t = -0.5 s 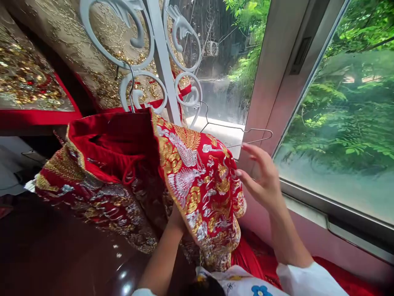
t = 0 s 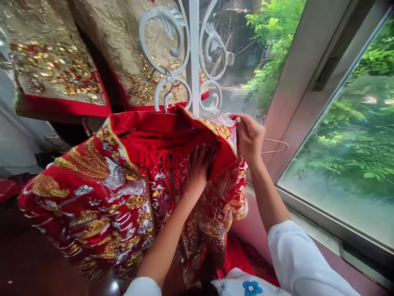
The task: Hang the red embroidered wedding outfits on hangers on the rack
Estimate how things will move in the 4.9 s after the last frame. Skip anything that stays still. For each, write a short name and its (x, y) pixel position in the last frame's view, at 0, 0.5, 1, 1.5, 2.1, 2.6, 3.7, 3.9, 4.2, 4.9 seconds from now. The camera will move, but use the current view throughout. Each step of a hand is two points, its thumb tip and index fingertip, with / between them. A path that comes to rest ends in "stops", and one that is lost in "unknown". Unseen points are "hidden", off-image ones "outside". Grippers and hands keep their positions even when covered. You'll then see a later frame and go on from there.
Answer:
red embroidered jacket: (154, 189) (159, 189) (165, 193) (171, 196) (174, 191) (171, 191) (174, 193) (173, 188) (168, 192) (177, 174)
left hand: (205, 167)/(213, 151) (173, 213)/(188, 209) (118, 142)/(123, 149) (139, 133)/(137, 150) (145, 136)/(146, 144) (136, 135)/(137, 139) (171, 184)/(144, 174) (170, 196)/(153, 191) (166, 219)/(170, 223) (186, 207)/(185, 206)
right hand: (236, 121)/(227, 119) (211, 152)/(210, 143) (202, 124)/(204, 134) (210, 131)/(205, 135) (198, 127)/(200, 133) (192, 127)/(197, 134) (209, 149)/(216, 133) (195, 176)/(210, 155) (214, 184)/(218, 191) (189, 200)/(188, 198)

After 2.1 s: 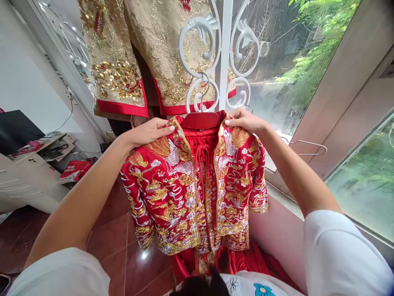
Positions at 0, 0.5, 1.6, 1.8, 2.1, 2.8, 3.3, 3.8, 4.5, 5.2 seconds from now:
red embroidered jacket: (198, 181) (195, 181) (198, 183) (197, 179) (192, 181) (201, 168) (198, 168) (201, 173) stops
left hand: (178, 131)/(178, 138) (171, 130)/(171, 133) (196, 175)/(175, 163) (193, 186)/(180, 179) (190, 204)/(193, 208) (207, 199)/(206, 197) (205, 230)/(204, 229) (217, 248)/(216, 252) (221, 249)/(222, 246) (221, 249)/(220, 243)
right hand: (224, 124)/(225, 130) (219, 124)/(223, 131) (233, 146)/(242, 131) (218, 170)/(235, 152) (236, 181)/(240, 188) (211, 193)/(210, 191) (230, 226)/(230, 227) (236, 252)/(232, 243) (227, 252)/(228, 235) (226, 251)/(228, 234)

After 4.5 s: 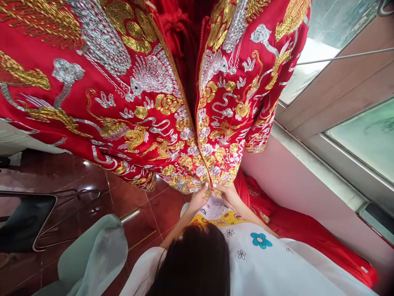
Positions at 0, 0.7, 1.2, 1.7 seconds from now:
right hand: (214, 186)/(217, 172) (213, 185)/(216, 171) (210, 181)/(210, 182) (207, 187)/(208, 192)

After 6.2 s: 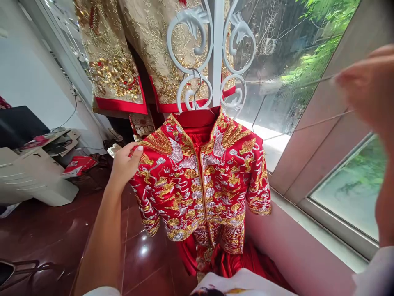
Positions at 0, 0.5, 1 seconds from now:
red embroidered jacket: (200, 179) (195, 183) (194, 187)
left hand: (142, 147)/(145, 149) (107, 146)/(136, 136) (139, 153)/(152, 144)

